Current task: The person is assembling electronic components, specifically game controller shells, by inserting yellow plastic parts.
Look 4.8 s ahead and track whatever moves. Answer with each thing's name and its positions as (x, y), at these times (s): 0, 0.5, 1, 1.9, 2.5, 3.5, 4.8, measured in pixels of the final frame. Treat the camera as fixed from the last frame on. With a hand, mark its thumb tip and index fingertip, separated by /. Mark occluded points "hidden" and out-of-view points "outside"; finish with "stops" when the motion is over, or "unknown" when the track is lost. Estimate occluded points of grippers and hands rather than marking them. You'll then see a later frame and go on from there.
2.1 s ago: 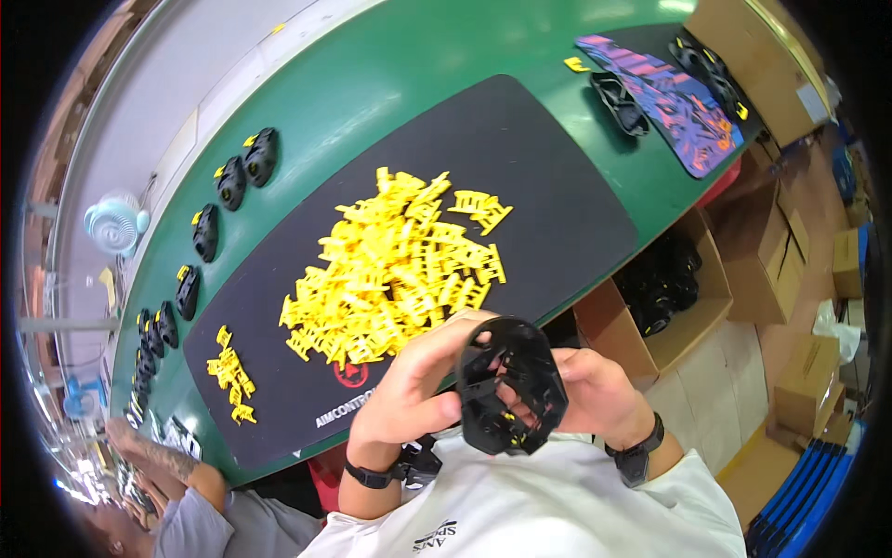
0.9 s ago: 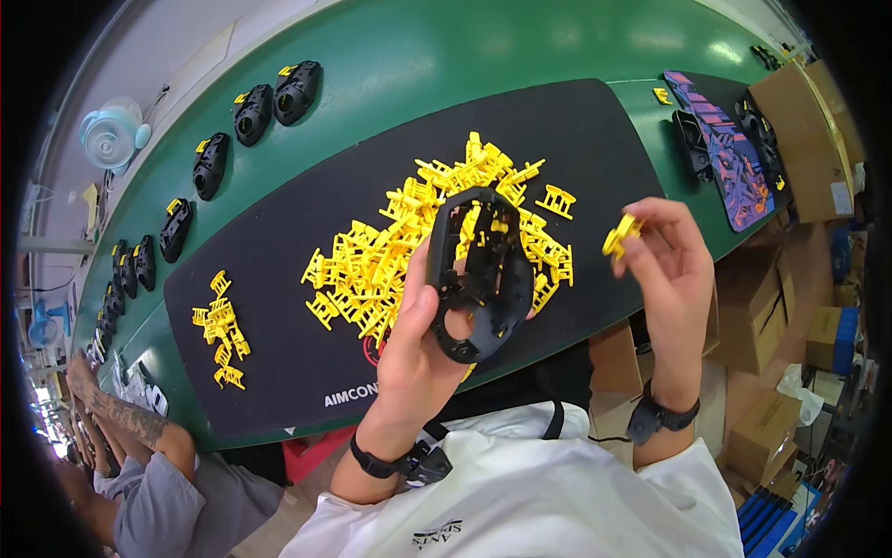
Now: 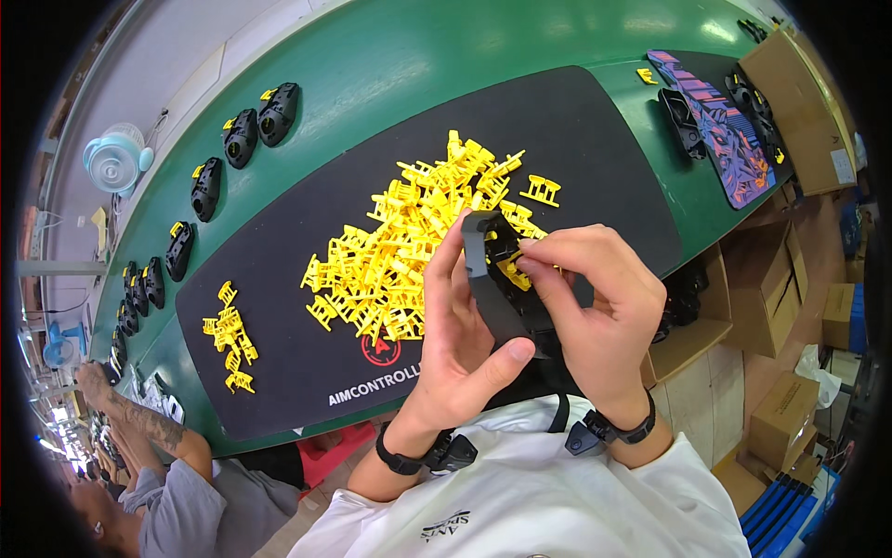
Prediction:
black plastic shell: (505, 283) (489, 287) (501, 290) (278, 259) (219, 119) (257, 121) (257, 121)
black plastic shell: hidden hidden hidden hidden hidden (512, 342) (499, 307)
yellow plastic clip: (514, 269) (503, 279) (514, 281) (304, 265) hidden hidden hidden
yellow plastic clip: hidden hidden hidden hidden hidden (562, 189) (501, 280)
left hand: (532, 345)/(456, 220) (470, 315)/(447, 225) (481, 297)/(482, 224) (260, 274)/(267, 232) (230, 116)/(218, 103) (421, 322)/(518, 260) (518, 348)/(433, 226)
right hand: (531, 262)/(536, 243) (524, 282)/(519, 266) (524, 294)/(535, 276) (531, 435)/(550, 375) (621, 327)/(630, 331) (562, 394)/(560, 388) (518, 287)/(513, 265)

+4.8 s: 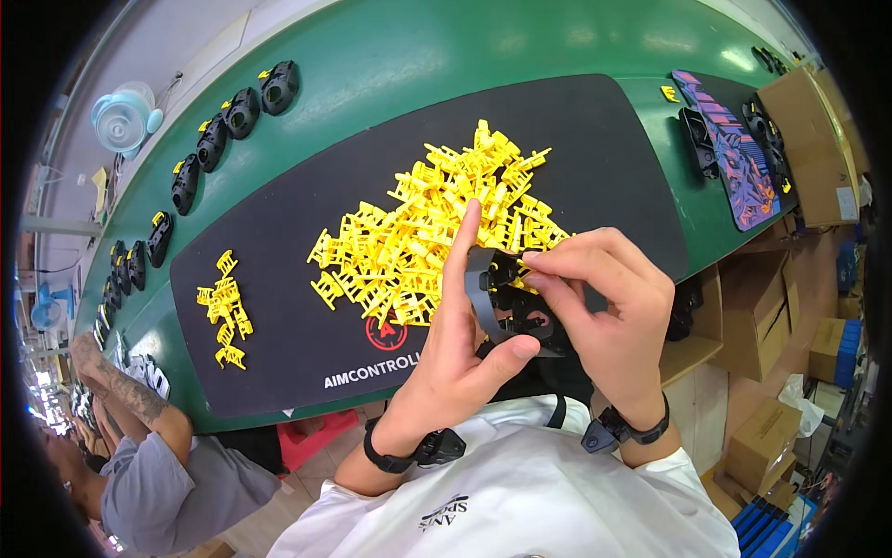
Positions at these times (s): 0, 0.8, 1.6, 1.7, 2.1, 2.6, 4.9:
black plastic shell: (513, 300) (472, 335) (399, 400) (409, 397) (332, 40) (302, 70) (302, 70)
yellow plastic clip: (528, 271) (500, 321) (502, 365) (521, 361) hidden hidden hidden
left hand: (542, 340)/(461, 209) (424, 303)/(483, 243) (384, 337)/(478, 338) (424, 334)/(498, 326) (350, 21)/(348, 1) (248, 43)/(250, 25) (468, 308)/(476, 219)
right hand: (541, 280)/(541, 256) (498, 343)/(514, 309) (484, 463)/(499, 435) (500, 462)/(521, 436) (658, 293)/(654, 300) (612, 297)/(618, 296) (541, 285)/(550, 266)

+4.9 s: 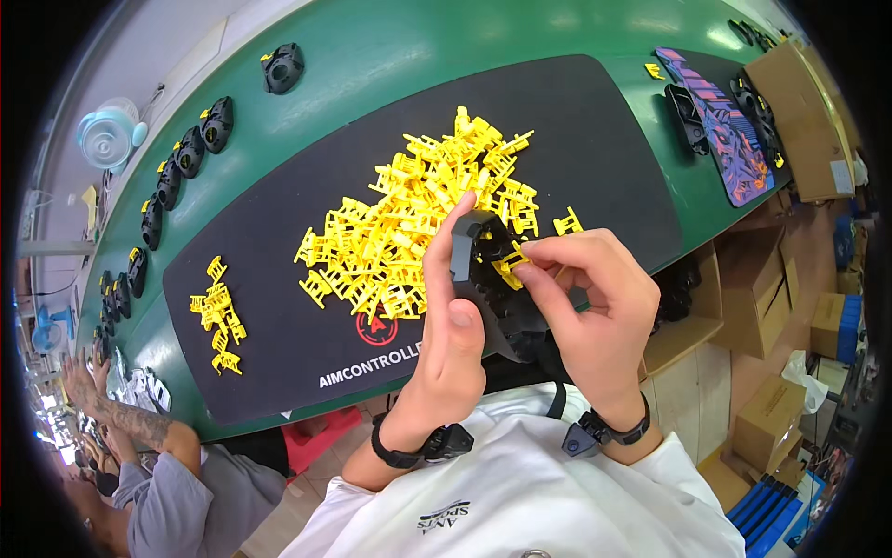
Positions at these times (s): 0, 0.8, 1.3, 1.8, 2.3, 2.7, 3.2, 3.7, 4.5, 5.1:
black plastic shell: (495, 285) (484, 308) (488, 399) (297, 64) (293, 57) stops
black plastic shell: hidden hidden hidden hidden hidden hidden hidden (599, 342) (476, 305) (474, 287)
yellow plastic clip: (511, 265) (516, 299) hidden hidden hidden hidden hidden hidden hidden hidden
yellow plastic clip: (567, 223) (567, 223) (567, 223) (567, 223) (567, 223) (567, 223) (567, 223) (567, 223) (482, 292) (495, 283)
left hand: (450, 296)/(457, 207) (402, 256)/(482, 231) (486, 341)/(544, 324) (319, 49)/(300, 51) outside (267, 79)/(276, 58) (260, 72)/(270, 51) (618, 413)/(587, 259) (412, 280)/(471, 224) (453, 315)/(438, 215)
right hand: (528, 269)/(535, 249) (518, 373)/(529, 316) (522, 467)/(528, 443) (609, 293)/(627, 283) (619, 291)/(623, 292) (629, 283)/(626, 289) (656, 277)/(656, 284) (595, 429)/(615, 358) (524, 324)/(522, 301) (513, 310)/(513, 294)

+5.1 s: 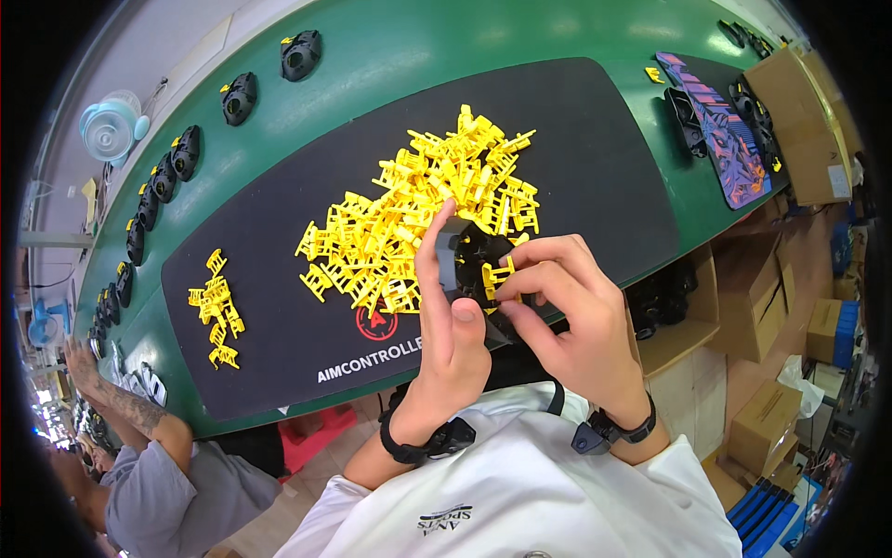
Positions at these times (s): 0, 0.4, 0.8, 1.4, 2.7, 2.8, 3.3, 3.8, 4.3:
black plastic shell: (478, 279) (486, 279) (495, 284) (498, 293) (320, 56) stops
black plastic shell: hidden hidden hidden hidden hidden hidden hidden (535, 364) (459, 270)
yellow plastic clip: (498, 278) (500, 271) (513, 255) (515, 278) hidden hidden hidden hidden hidden
left hand: (458, 304)/(442, 210) (476, 304)/(435, 208) (490, 314)/(455, 233) (436, 253)/(497, 219) (327, 46)/(315, 30) (317, 52)/(305, 35) (334, 19)/(320, 2) (521, 294)/(568, 299) (388, 253)/(445, 218)
right hand: (515, 305)/(515, 288) (519, 275)/(511, 240) (520, 265)/(523, 244) (518, 286)/(524, 257) (629, 245)/(620, 253) (627, 239)/(618, 247) (661, 278)/(654, 283) (580, 320)/(579, 290) (576, 141)/(573, 131)

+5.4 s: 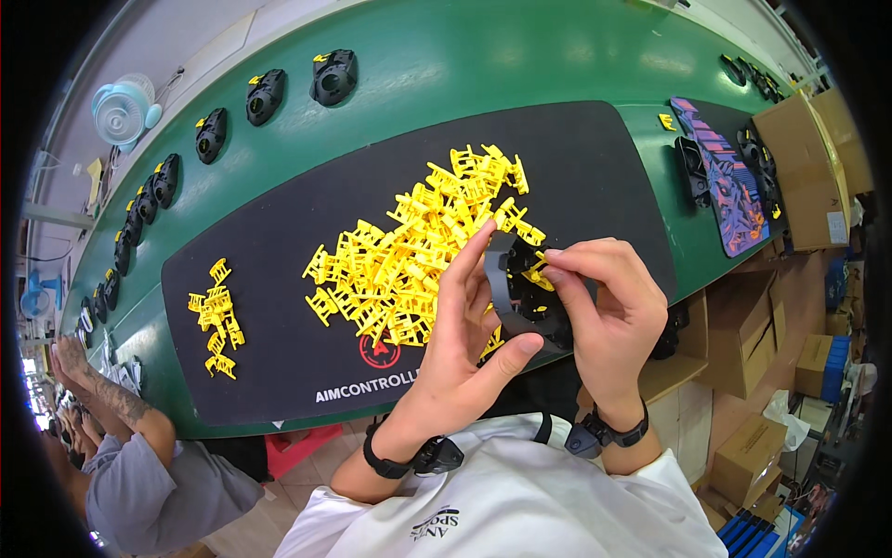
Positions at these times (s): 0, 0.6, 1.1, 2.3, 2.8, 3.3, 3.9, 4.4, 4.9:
black plastic shell: (527, 290) (498, 304) (496, 308) (346, 67) stops
black plastic shell: hidden hidden hidden hidden (698, 356) (508, 398) (474, 325) (496, 323) (494, 325)
yellow plastic clip: (539, 271) (514, 298) (517, 305) hidden hidden hidden hidden hidden hidden
yellow plastic clip: hidden hidden hidden hidden hidden hidden (567, 242) (515, 289) (505, 303)
left hand: (542, 340)/(481, 224) (470, 291)/(486, 242) (443, 277)/(492, 251) (346, 61)/(339, 38) (617, 180)/(583, 180) (456, 359)/(498, 310) (455, 327)/(435, 236) (490, 350)/(445, 243) (489, 347)/(446, 250)
right hand: (547, 270)/(553, 252) (526, 293)/(529, 274) (525, 314)/(539, 289) (677, 339)/(673, 348) (699, 354)/(698, 345) (548, 260)/(554, 233) (582, 248)/(580, 236) (537, 300)/(536, 277) (526, 307)/(519, 286)

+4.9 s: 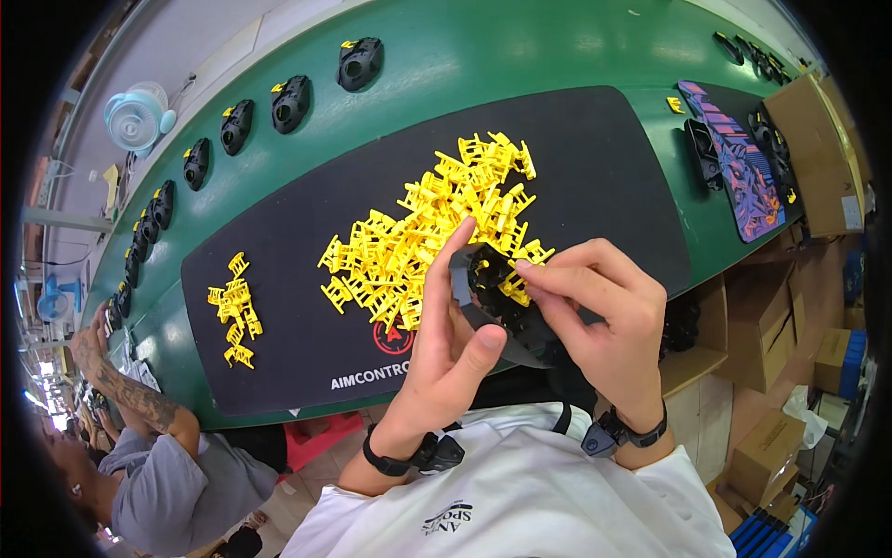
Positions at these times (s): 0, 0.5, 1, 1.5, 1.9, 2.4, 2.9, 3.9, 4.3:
black plastic shell: (502, 304) (504, 310) (500, 313) (486, 320) (443, 390) (406, 112) (304, 65) (382, 53) (382, 53)
black plastic shell: hidden hidden hidden hidden hidden hidden hidden (450, 317) (477, 303)
yellow plastic clip: (516, 285) (514, 299) (511, 305) (510, 320) (471, 214) (433, 124) hidden hidden hidden
yellow plastic clip: hidden hidden hidden hidden hidden hidden hidden (580, 270) (609, 271)
left hand: (499, 328)/(458, 234) (503, 326)/(466, 235) (449, 281)/(477, 230) (406, 275)/(502, 256) (442, 378)/(434, 310) (440, 73)/(434, 76) (321, 39)/(305, 27) (425, 368)/(451, 266) (445, 321)/(471, 246)
right hand: (538, 290)/(529, 266) (539, 300)/(530, 279) (528, 309)/(526, 300) (513, 354)/(526, 310) (505, 460)/(525, 432) (710, 303)/(695, 310) (635, 311)/(643, 325) (540, 340)/(554, 286) (615, 280)/(630, 268)

